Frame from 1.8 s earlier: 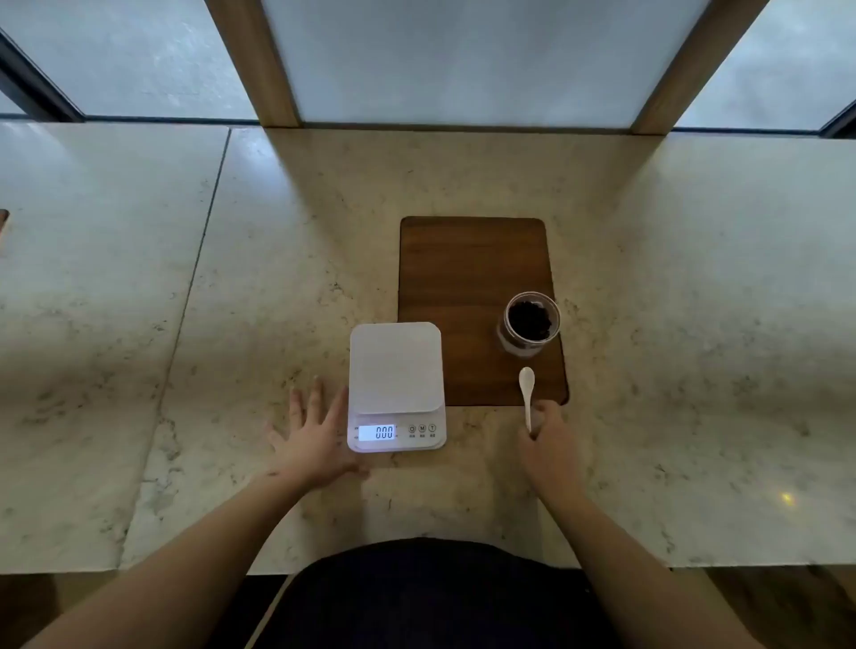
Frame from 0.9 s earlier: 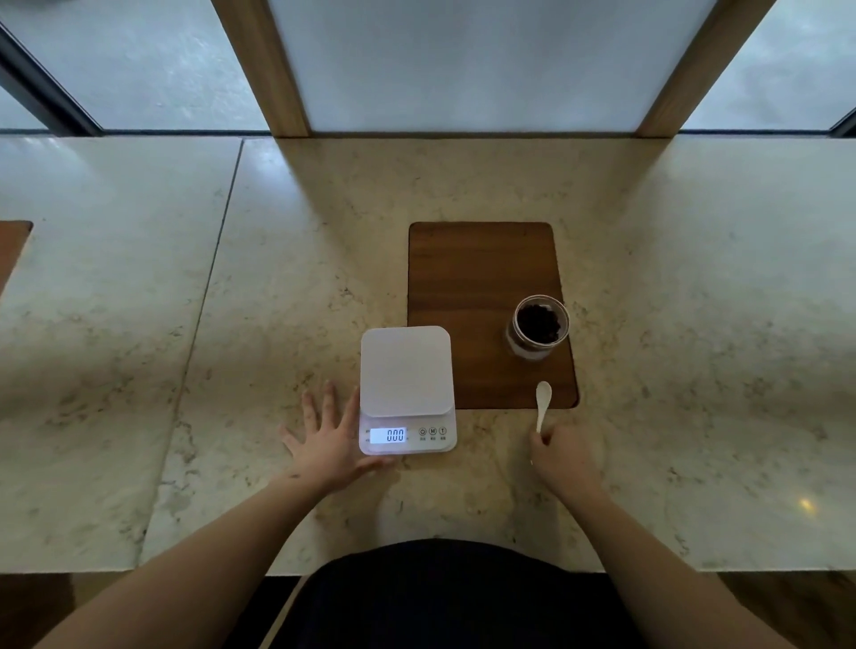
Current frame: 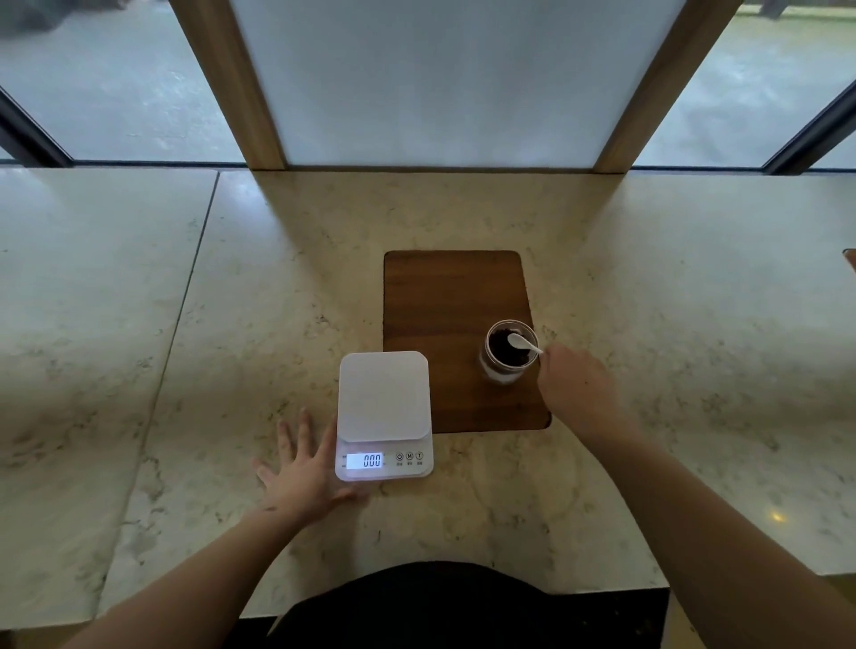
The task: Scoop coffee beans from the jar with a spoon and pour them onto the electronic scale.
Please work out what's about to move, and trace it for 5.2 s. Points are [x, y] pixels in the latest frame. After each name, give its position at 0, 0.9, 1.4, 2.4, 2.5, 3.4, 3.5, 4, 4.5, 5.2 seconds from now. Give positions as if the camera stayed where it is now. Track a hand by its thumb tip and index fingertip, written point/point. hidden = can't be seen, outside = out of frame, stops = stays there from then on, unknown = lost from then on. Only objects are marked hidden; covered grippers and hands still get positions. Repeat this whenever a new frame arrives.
white plastic spoon: [528, 347] [527, 355] [528, 358] [525, 358] [526, 358] [526, 349] [523, 347] [486, 343] [465, 348] [426, 403]
spoonful of coffee beans: hidden hidden hidden [506, 343] [506, 343] [507, 334] [503, 331] [467, 330] [445, 335] [405, 391]
left hand: [377, 486]/[332, 412] [376, 486]/[332, 413] [378, 497]/[330, 414] [354, 529]/[330, 415] stops
right hand: [555, 358]/[551, 373] [548, 364]/[542, 380] [536, 370]/[535, 384] [543, 374]/[533, 379] [544, 374]/[531, 379] [548, 368]/[537, 373] [545, 365]/[532, 370] [512, 363]/[496, 367] [493, 365]/[475, 371] [450, 411]/[431, 425]

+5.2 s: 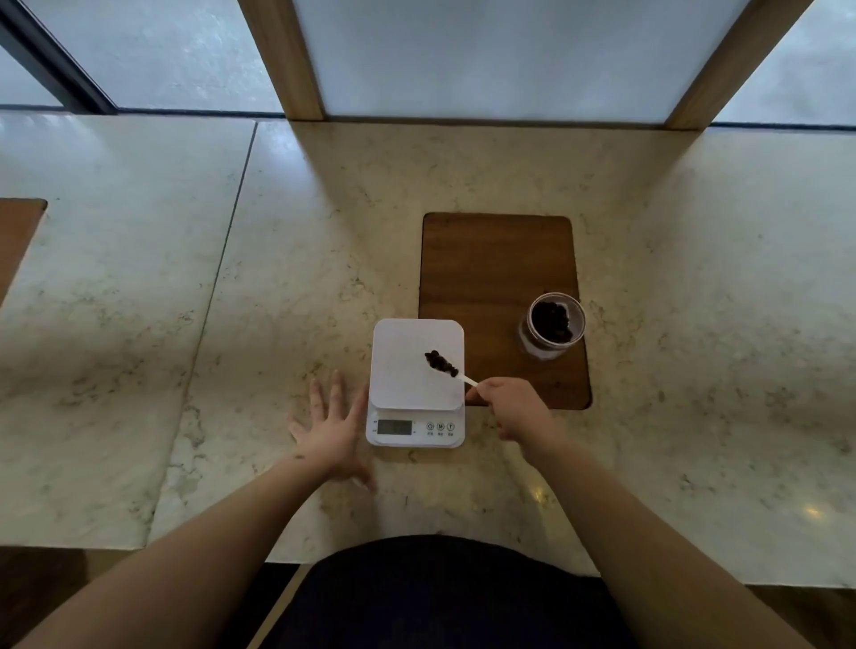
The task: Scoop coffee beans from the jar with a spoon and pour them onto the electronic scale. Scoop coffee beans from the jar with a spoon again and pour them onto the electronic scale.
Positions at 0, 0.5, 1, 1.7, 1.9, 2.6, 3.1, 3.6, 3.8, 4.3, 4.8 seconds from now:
white plastic spoon: [460, 376] [441, 386] [449, 373] [481, 387] [488, 397] [521, 394] [534, 399] [580, 321] [583, 317] [570, 335] [571, 335]
spoonful of coffee beans: [439, 361] [423, 369] stops
right hand: [485, 386]/[464, 399] [459, 398]/[441, 407] [465, 392]/[462, 404] [494, 411]/[487, 428] [503, 424]/[493, 439] [533, 424]/[520, 434] [546, 427]/[530, 435] [607, 337]/[599, 351] [610, 325]/[614, 344] [597, 340]/[595, 360] [582, 346]/[573, 355]

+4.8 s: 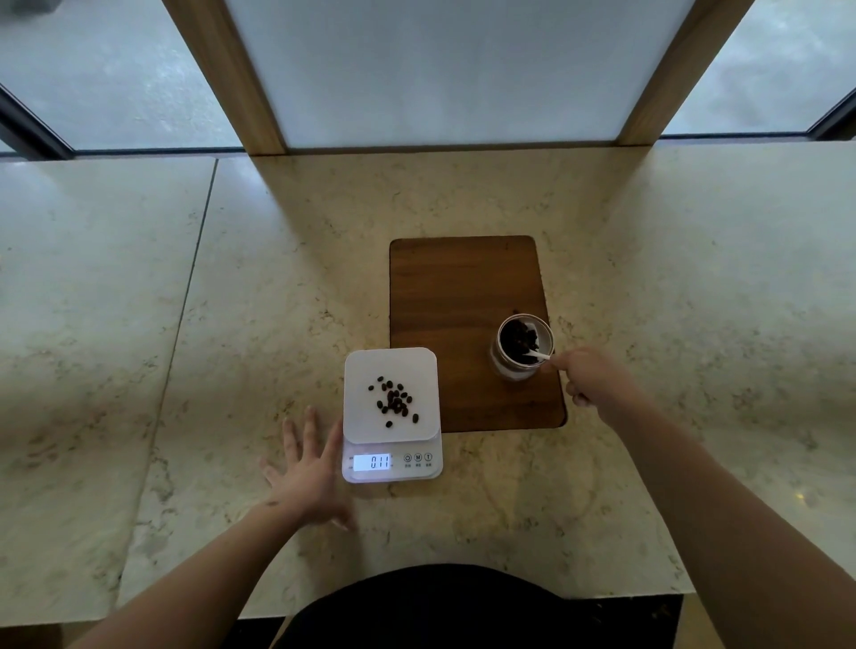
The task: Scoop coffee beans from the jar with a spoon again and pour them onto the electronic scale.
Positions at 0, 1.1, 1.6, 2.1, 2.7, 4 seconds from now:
white plastic spoon: [540, 355] [540, 355] [542, 352] [531, 347] [455, 363] [432, 377]
spoonful of coffee beans: hidden [520, 343] [520, 339] [508, 333] [437, 353] [413, 369]
right hand: [552, 364]/[544, 374] [562, 366]/[548, 377] [566, 367]/[553, 378] [554, 361]/[544, 372] [483, 377]/[470, 389] [455, 386]/[444, 399]

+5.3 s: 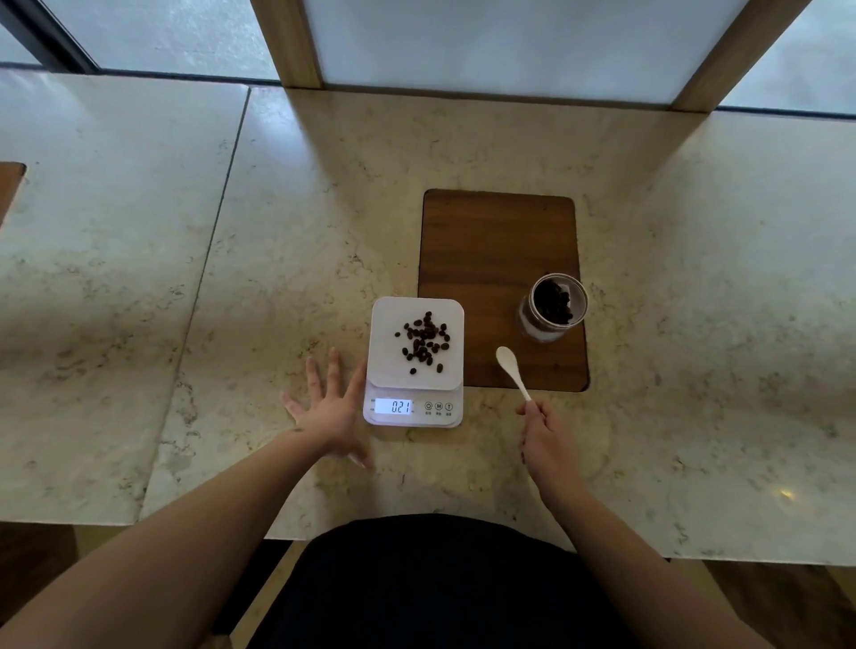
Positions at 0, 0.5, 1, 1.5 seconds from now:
white plastic spoon: [516, 376] [553, 384] stops
right hand: [532, 403]/[514, 412] [557, 411]/[543, 420] [550, 406]/[550, 413] [550, 407]/[551, 417]

